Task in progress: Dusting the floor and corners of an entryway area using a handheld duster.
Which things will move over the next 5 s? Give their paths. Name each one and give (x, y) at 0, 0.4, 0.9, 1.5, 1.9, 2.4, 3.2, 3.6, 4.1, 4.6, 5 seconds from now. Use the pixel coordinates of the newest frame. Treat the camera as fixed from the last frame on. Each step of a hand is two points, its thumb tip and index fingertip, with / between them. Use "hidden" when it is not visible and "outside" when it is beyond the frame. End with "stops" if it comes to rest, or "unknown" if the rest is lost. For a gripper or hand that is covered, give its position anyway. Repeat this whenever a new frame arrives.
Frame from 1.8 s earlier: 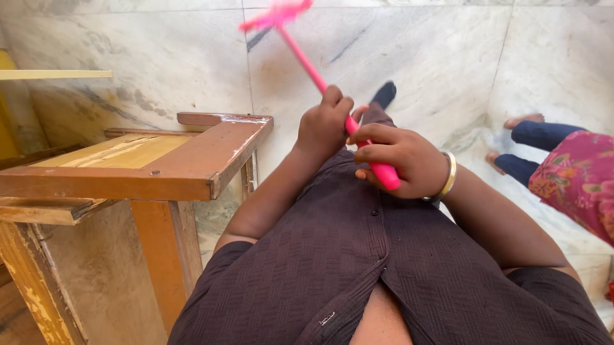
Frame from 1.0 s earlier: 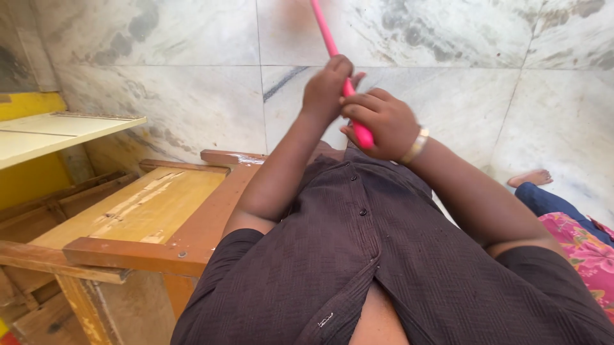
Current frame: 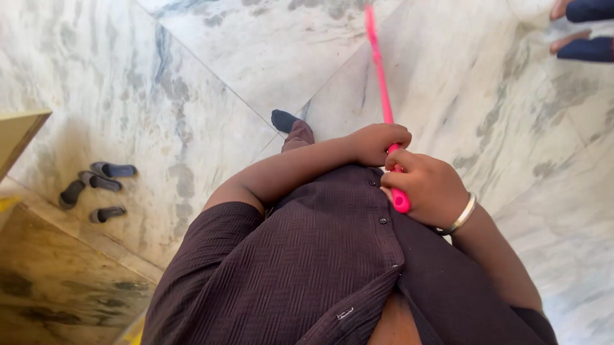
pink long-handled duster: (386, 103) (392, 155) (420, 157) outside outside outside outside outside outside outside outside
left hand: (399, 161)/(397, 149) (381, 179)/(383, 173) (425, 190)/(407, 177) (288, 7)/(277, 14) outside outside outside outside outside outside outside
right hand: (384, 191)/(386, 185) (384, 197)/(385, 195) (397, 232)/(401, 222) (268, 35)/(271, 23) outside outside outside outside outside unknown

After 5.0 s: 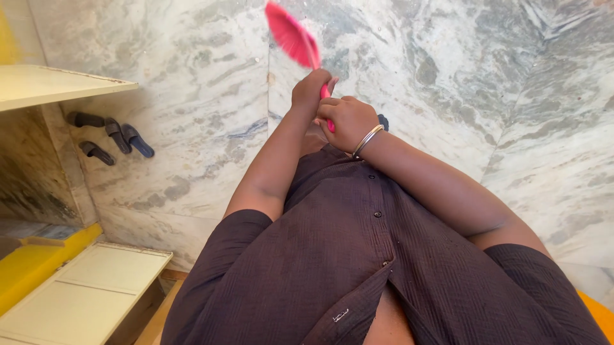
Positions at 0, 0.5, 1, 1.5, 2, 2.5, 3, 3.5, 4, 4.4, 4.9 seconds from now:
pink long-handled duster: (317, 69) (399, 89) (388, 38) (425, 45) (516, 22) (356, 96) (266, 187) (197, 238) (207, 225) (124, 200) (190, 274)
left hand: (337, 79)/(327, 83) (396, 142)/(380, 122) (394, 85)/(385, 80) (428, 90)/(443, 79) (499, 66)/(504, 50) (399, 94)/(386, 94) (294, 153)/(291, 160) (227, 210)/(229, 222) (228, 202)/(233, 207) (151, 188)/(154, 187) (208, 239)/(208, 242)
right hand: (319, 124)/(322, 121) (325, 131)/(339, 136) (370, 99)/(373, 103) (481, 114)/(490, 110) (489, 104)/(500, 103) (436, 144)/(446, 123) (289, 193)/(290, 187) (230, 277)/(227, 267) (236, 242)/(236, 233) (169, 255)/(166, 237) (187, 261)/(185, 266)

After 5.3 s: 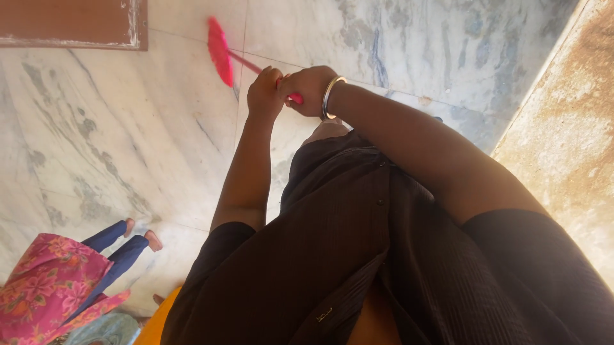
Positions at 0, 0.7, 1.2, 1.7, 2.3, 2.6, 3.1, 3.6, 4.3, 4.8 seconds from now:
pink long-handled duster: (253, 67) (314, 49) (422, 48) outside outside outside outside outside outside outside
left hand: (290, 75)/(278, 85) (348, 93)/(327, 89) (413, 83)/(408, 78) (555, 47)/(533, 42) outside outside (610, 7)/(598, 2) outside outside outside
right hand: (293, 103)/(291, 105) (316, 140)/(323, 126) (386, 99)/(398, 106) (555, 67)/(571, 69) outside outside outside outside outside outside

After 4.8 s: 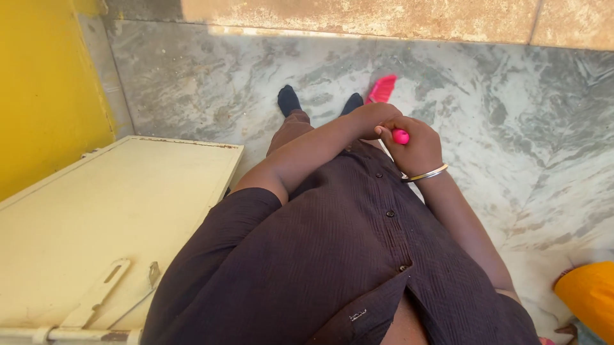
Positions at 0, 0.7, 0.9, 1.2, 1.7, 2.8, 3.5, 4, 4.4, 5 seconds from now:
pink long-handled duster: (384, 100) (425, 162) (413, 155) (441, 166) (511, 183) (390, 184) (307, 159) (486, 136) (554, 179) outside
left hand: (392, 135)/(393, 130) (401, 197)/(407, 192) (394, 180)/(394, 176) (408, 199)/(409, 190) (471, 189)/(463, 180) (351, 159)/(353, 161) (294, 112)/(286, 125) (430, 127)/(434, 134) (490, 172)/(487, 172) (560, 191)/(564, 178)
right hand: (378, 132)/(386, 133) (412, 210)/(421, 207) (419, 205)/(420, 203) (442, 249)/(443, 243) (506, 191)/(502, 201) (399, 184)/(394, 186) (355, 147)/(339, 145) (471, 152)/(471, 151) (563, 178)/(572, 191) outside

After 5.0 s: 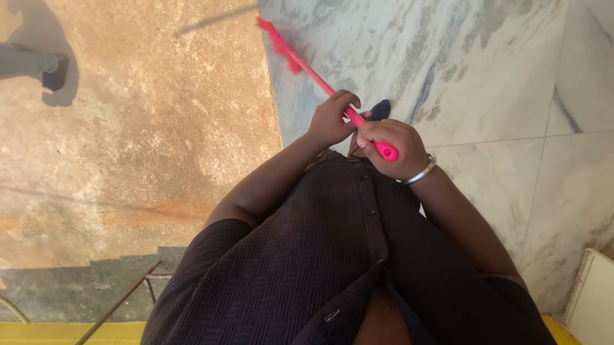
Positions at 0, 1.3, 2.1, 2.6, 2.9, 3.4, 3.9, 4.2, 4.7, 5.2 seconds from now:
pink long-handled duster: (324, 86) outside outside outside outside outside outside outside outside outside
left hand: (370, 116)/(356, 109) outside outside outside outside outside outside outside outside outside
right hand: (359, 140)/(363, 137) outside outside outside outside outside outside outside outside unknown

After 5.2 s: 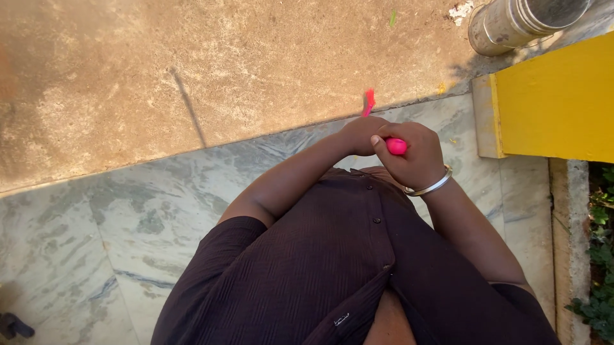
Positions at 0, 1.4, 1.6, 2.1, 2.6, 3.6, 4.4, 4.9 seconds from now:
pink long-handled duster: (372, 113) (401, 84) (441, 57) (378, 116) (284, 114) (141, 157) (31, 102) outside
left hand: (392, 147)/(391, 141) (418, 105)/(411, 104) (454, 79)/(443, 76) (385, 124)/(382, 118) (317, 117)/(301, 107) (193, 142)/(170, 140) (97, 93)/(82, 93) (64, 125)/(58, 118)
right hand: (373, 139)/(378, 136) (436, 134)/(433, 126) (458, 122)/(455, 115) (479, 125)/(470, 109) (318, 142)/(313, 137) (166, 158)/(155, 160) outside/(0, 82) outside

